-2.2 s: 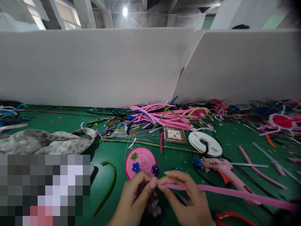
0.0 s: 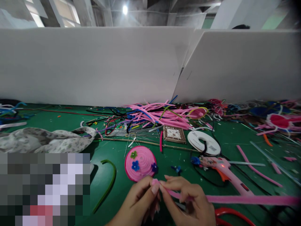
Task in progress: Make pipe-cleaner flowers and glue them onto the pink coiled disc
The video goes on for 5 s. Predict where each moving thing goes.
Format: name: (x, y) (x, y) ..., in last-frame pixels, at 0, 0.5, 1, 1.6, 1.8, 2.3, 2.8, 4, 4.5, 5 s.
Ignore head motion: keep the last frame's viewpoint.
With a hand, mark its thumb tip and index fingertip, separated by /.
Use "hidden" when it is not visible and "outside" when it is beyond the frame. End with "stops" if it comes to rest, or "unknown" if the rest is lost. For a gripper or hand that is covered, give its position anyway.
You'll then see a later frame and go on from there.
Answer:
long pink pipe cleaner: (221, 199) (209, 212) (217, 203) (212, 206) (221, 201) (220, 198) (217, 202) (219, 182) (212, 179) (213, 177)
left hand: (159, 183)/(158, 199) (155, 180)/(155, 191) (157, 178)/(158, 189) (159, 180)/(158, 185) (158, 180)/(156, 184) (157, 179)/(160, 182) (156, 177)/(159, 185) (154, 177)/(149, 193) (155, 183)/(145, 200) (156, 182)/(152, 200)
right hand: (165, 188)/(178, 200) (161, 197)/(164, 204) (166, 187)/(174, 194) (166, 188)/(171, 198) (164, 188)/(172, 200) (163, 188)/(170, 198) (165, 188)/(169, 194) (159, 190)/(165, 197) (160, 199)/(173, 193) (161, 188)/(174, 192)

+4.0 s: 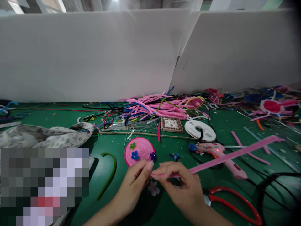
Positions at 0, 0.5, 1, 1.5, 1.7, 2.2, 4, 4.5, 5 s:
long pink pipe cleaner: (214, 162) (208, 160) (208, 158) (223, 184) (223, 182) (223, 174) (233, 167) (225, 164) (226, 169)
left hand: (153, 163)/(149, 179) (154, 168)/(145, 185) (155, 167)/(151, 184) (158, 171)/(154, 188) (156, 168)/(159, 189) (159, 170)/(159, 183) unknown
right hand: (158, 174)/(164, 180) (159, 182)/(171, 175) (160, 172)/(172, 174) (165, 178)/(176, 191) (166, 176)/(176, 190) (163, 175)/(173, 183) (171, 176)/(174, 175) (170, 175)/(173, 173) (166, 176)/(171, 176)

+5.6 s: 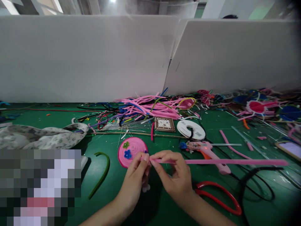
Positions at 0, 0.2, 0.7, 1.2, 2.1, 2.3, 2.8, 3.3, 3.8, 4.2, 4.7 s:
long pink pipe cleaner: (212, 161) (208, 158) (212, 169) (207, 169) (203, 160) (205, 164) (206, 170) (203, 171) (197, 170) (203, 169) (185, 159)
left hand: (148, 155)/(147, 167) (148, 157)/(147, 168) (148, 156)/(148, 165) (144, 153)/(140, 164) (144, 154)/(146, 168) (148, 157)/(145, 171) (148, 160)/(149, 172) (146, 158)/(148, 169) (145, 157)/(148, 166) (149, 157)/(150, 163) (147, 156)/(144, 166)
right hand: (156, 164)/(161, 162) (156, 165)/(165, 171) (156, 164)/(159, 169) (156, 167)/(158, 172) (154, 164)/(161, 168) (154, 165)/(160, 172) (156, 166)/(162, 172) (154, 168)/(155, 168) (153, 166)/(152, 164) (155, 162)/(156, 161) (153, 164)/(155, 162)

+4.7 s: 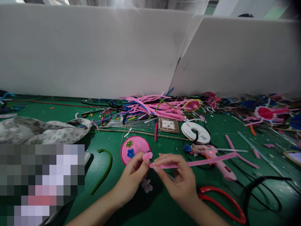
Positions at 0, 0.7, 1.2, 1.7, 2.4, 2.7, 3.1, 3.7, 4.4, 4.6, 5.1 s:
long pink pipe cleaner: (193, 163) (195, 162) (218, 187) (220, 181) (204, 178) (199, 164) (194, 159) (198, 163) (198, 159) (188, 153) (189, 156)
left hand: (152, 157)/(148, 167) (156, 164)/(152, 175) (154, 161)/(151, 177) (150, 158)/(155, 166) (154, 164)/(153, 169) (155, 162)/(156, 157) (157, 169)/(157, 157) (158, 170)/(156, 156) (155, 162)/(156, 153) (153, 163)/(155, 152) (156, 164)/(155, 160)
right hand: (158, 166)/(161, 164) (159, 168)/(165, 167) (163, 169)/(166, 176) (164, 165)/(169, 174) (161, 166)/(154, 167) (162, 162)/(160, 162) (158, 160)/(159, 154) (159, 159)/(160, 158) (159, 158)/(161, 152) (157, 157)/(159, 152) (159, 156)/(161, 156)

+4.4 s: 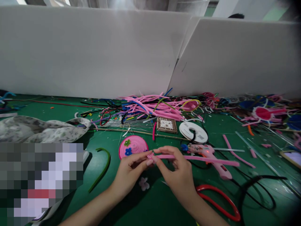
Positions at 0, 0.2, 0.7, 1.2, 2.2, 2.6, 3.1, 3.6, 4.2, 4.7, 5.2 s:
long pink pipe cleaner: (193, 158) (184, 152) (184, 154) (163, 160) (165, 157) (200, 166) (206, 187) (198, 168) (174, 155) (188, 155) (185, 153)
left hand: (152, 161)/(153, 152) (150, 161)/(152, 150) (153, 162)/(152, 158) (155, 172)/(157, 158) (153, 169)/(152, 159) (151, 159)/(157, 155) (151, 155)/(153, 162) (152, 163)/(154, 168) (156, 173)/(150, 173) (156, 169)/(155, 171) (155, 162)/(153, 152)
right hand: (156, 157)/(158, 150) (154, 156)/(156, 151) (155, 154)/(158, 154) (158, 160)/(155, 155) (154, 166)/(156, 165) (158, 159)/(158, 159) (159, 165)/(153, 163) (156, 160)/(157, 160) (152, 165)/(155, 154) (159, 158)/(169, 157) (156, 158)/(155, 152)

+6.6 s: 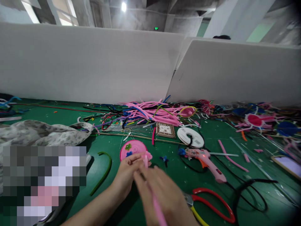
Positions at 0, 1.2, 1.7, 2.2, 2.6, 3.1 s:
long pink pipe cleaner: (153, 195) (146, 185) (155, 190) (162, 191) (178, 197) (172, 168)
red and yellow handled scissors: (197, 200) hidden hidden (183, 192) (179, 191) (194, 178)
left hand: (149, 161)/(148, 156) (150, 163)/(148, 157) (154, 168)/(152, 164) (158, 173)/(156, 170) (157, 171)/(155, 169) (149, 160)/(145, 155)

